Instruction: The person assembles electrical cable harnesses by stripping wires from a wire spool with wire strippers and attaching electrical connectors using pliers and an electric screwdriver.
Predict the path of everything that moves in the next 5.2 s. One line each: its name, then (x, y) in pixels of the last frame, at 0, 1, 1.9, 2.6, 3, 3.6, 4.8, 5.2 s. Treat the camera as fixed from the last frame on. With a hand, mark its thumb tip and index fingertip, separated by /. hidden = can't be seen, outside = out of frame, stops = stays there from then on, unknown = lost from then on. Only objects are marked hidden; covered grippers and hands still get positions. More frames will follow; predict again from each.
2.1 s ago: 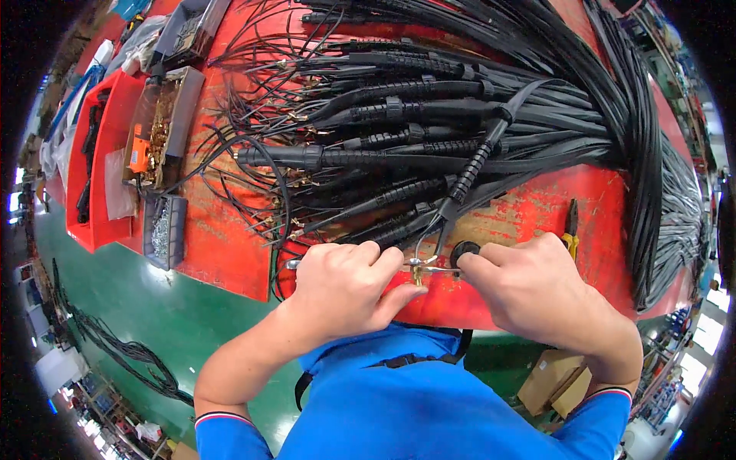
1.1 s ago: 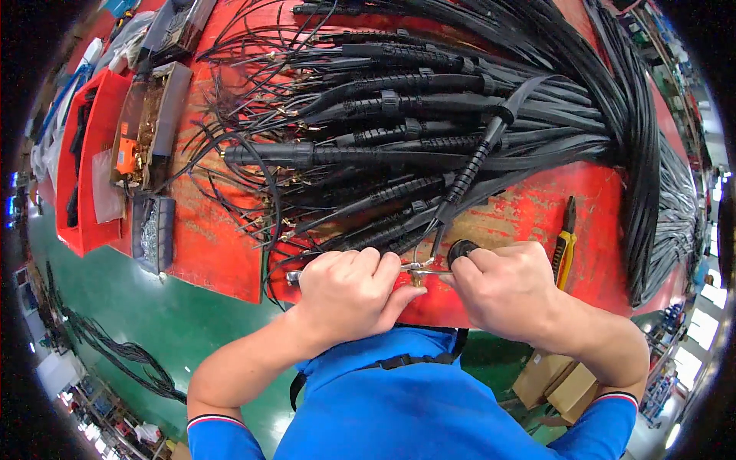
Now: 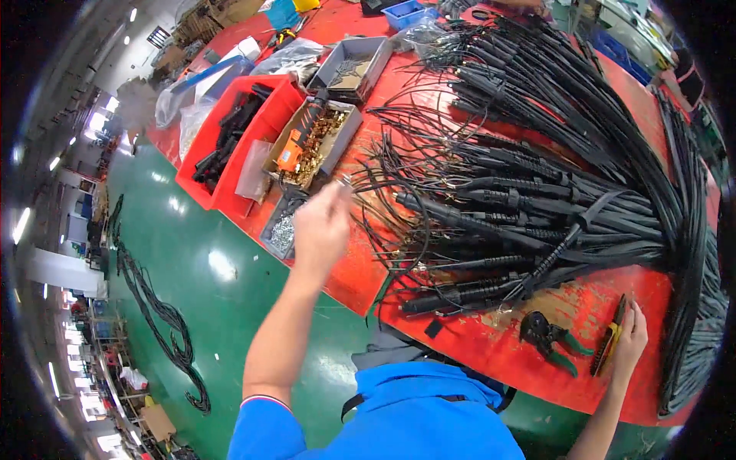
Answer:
large silver ratchet wrench: (343, 184) (336, 237) stops
black cable with ribbed boot and brass fitting: (550, 260) (557, 246) (565, 250) (564, 247) (560, 255) (570, 261) (546, 268) (544, 269)
left hand: (355, 196)/(352, 200) (500, 321)/(487, 312) (488, 324)/(485, 313) (495, 328)/(492, 314) (490, 329)/(485, 320) (496, 339)/(490, 333) (499, 341)/(492, 330) (497, 341)/(491, 326)
right hand: (634, 313)/(634, 303) (514, 309)/(503, 292) (513, 310)/(514, 297) (512, 298)/(504, 286) (509, 313)/(503, 302) (519, 324)/(520, 318) (528, 307)/(512, 312) (527, 302)/(511, 303)

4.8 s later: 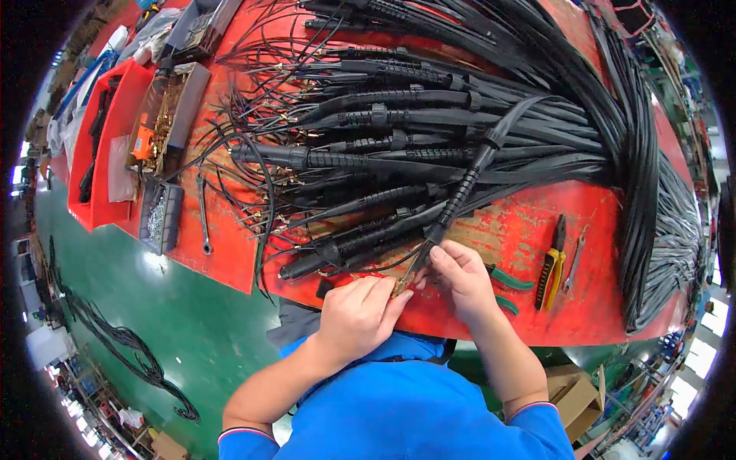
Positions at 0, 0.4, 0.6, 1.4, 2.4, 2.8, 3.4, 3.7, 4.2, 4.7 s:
black cable with ribbed boot and brass fitting: (459, 195) (456, 196) (456, 193) (460, 168) (460, 145) (460, 145) (458, 147) (472, 153) (458, 150) (453, 146)
black plastic handle sleeve: hidden hidden hidden hidden hidden hidden hidden (98, 185) (251, 244) (298, 251)
left hand: (409, 297)/(396, 285) (407, 298)/(394, 281) (400, 292)/(387, 274) (373, 262)/(364, 249) (273, 227)/(271, 223) (87, 194)/(86, 195) (89, 178)/(83, 175) (90, 184)/(86, 176) (251, 269)/(233, 235) (296, 276)/(278, 244)
right hand: (438, 250)/(420, 258) (434, 246)/(416, 247) (431, 242)/(412, 246) (419, 231)/(400, 201) (417, 198)/(417, 185) (421, 185)/(424, 178) (422, 187)/(412, 169) (429, 187)/(426, 176) (405, 176)/(400, 164) (407, 186)/(401, 172)

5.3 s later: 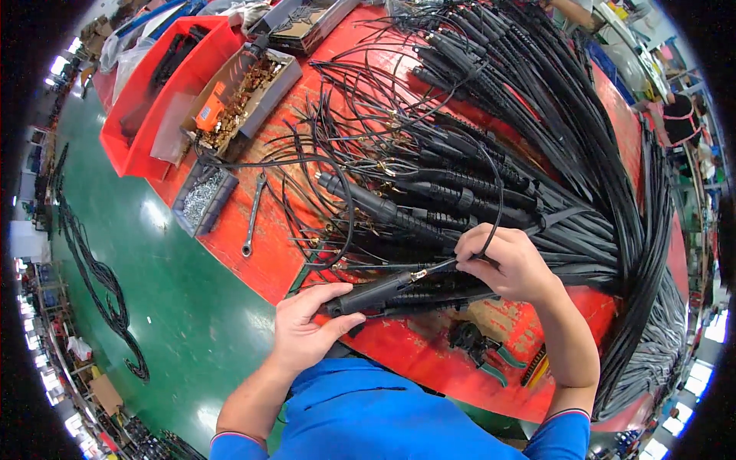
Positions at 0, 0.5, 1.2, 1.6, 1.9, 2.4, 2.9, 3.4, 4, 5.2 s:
black plastic handle sleeve: (368, 294) (384, 290) (422, 283) (423, 282) (423, 281) (423, 281) (424, 281) (425, 280) (430, 283) (438, 284)
left hand: (360, 320)/(350, 286) (378, 315)/(367, 283) (414, 307)/(405, 275) (413, 306)/(404, 275) (414, 303)/(406, 273) (414, 305)/(406, 274) (417, 303)/(407, 273) (418, 303)/(407, 276) (417, 307)/(410, 278) (427, 302)/(423, 275)

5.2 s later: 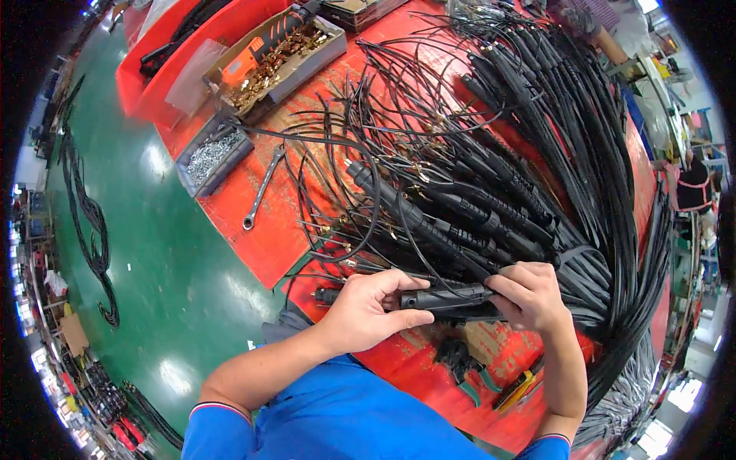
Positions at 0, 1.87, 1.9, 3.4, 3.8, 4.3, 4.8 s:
black cable with ribbed boot and brass fitting: (523, 285) (534, 278) (534, 279) (530, 282) (522, 281) (520, 284) (506, 280)
black plastic handle sleeve: (443, 299) (464, 309) (464, 309) (455, 292) (449, 292) (447, 292) (443, 288)
left hand: (429, 315)/(430, 286) (473, 334)/(468, 292) (472, 332)/(466, 291) (452, 314)/(456, 281) (441, 309)/(449, 280) (435, 309)/(444, 278) (434, 307)/(438, 276)
right hand: (494, 297)/(495, 284) (515, 304)/(517, 286) (515, 303)/(517, 285) (501, 298)/(501, 284) (497, 295)/(495, 281) (492, 301)/(494, 280) (458, 303)/(470, 261)

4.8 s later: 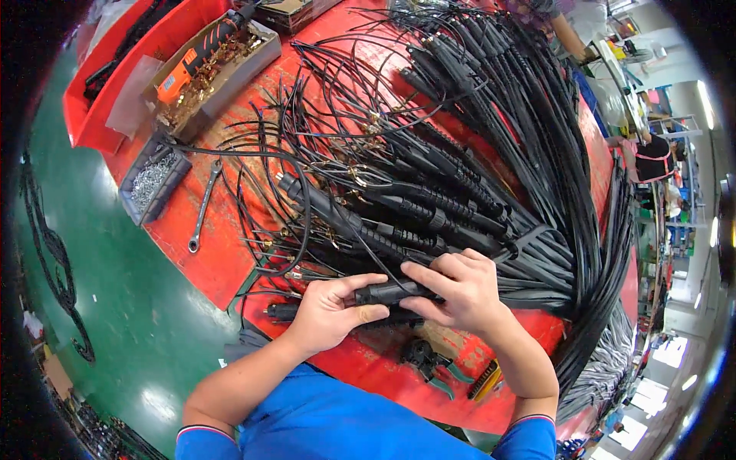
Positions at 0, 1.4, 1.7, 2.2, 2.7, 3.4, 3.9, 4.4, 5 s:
black cable with ribbed boot and brass fitting: (460, 277) (466, 276) (472, 274) (469, 280) (473, 275) (472, 287) (473, 302) (464, 302) (462, 306)
black plastic handle sleeve: (394, 292) (405, 291) (408, 288) (404, 281) (407, 274) (412, 292) (415, 311) (412, 317) (408, 323)
left hand: (388, 312)/(389, 279) (403, 312)/(405, 280) (400, 307)/(401, 276) (393, 293)/(396, 268) (395, 286)/(398, 262) (397, 312)/(404, 283) (411, 332)/(417, 298) (376, 323)/(378, 347) (373, 331)/(364, 355)
right hand: (412, 305)/(419, 262) (474, 280)/(476, 266) (498, 248)/(505, 249) (476, 293)/(481, 258) (481, 285)/(491, 262) (484, 297)/(495, 278) (447, 326)/(457, 286) (442, 318)/(443, 294) (442, 320)/(439, 297)

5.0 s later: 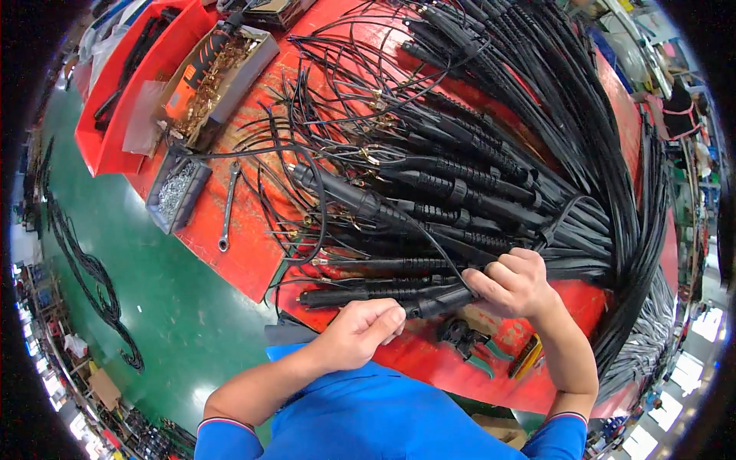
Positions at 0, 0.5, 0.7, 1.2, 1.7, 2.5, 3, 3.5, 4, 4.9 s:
black cable with ribbed boot and brass fitting: (495, 282) (483, 274) (456, 286) (478, 274) (499, 263) (499, 256) (493, 263) (495, 264) (494, 270) (438, 304)
black plastic handle sleeve: (440, 302) (441, 288) (432, 293) (442, 289) (452, 285) (431, 291) (433, 295) (437, 296) (448, 297) (434, 308)
small silver screw: hidden hidden hidden hidden hidden (420, 331) (406, 321) (402, 323) hidden hidden
orange and black electric screwdriver: (194, 72) (194, 72) (194, 72) (194, 72) (194, 72) (194, 72) (194, 72) (194, 72) (194, 72) (222, 72)
left hand: (404, 312)/(397, 337) (417, 298)/(410, 302) (419, 301)/(414, 304) (436, 317)/(448, 306) (416, 312)/(414, 312) (395, 314)/(394, 331) (397, 321)/(393, 335) (401, 324)/(397, 334) (414, 325)/(409, 333) (428, 316)/(425, 330)
right hand: (476, 297)/(470, 274) (420, 284)/(423, 243) (222, 232)/(204, 209) (204, 188)/(212, 184) (164, 215)/(169, 207) (427, 339)/(427, 327) (414, 331)/(419, 322) (409, 328)/(421, 318) (406, 329)/(414, 316) (235, 70)/(206, 62)

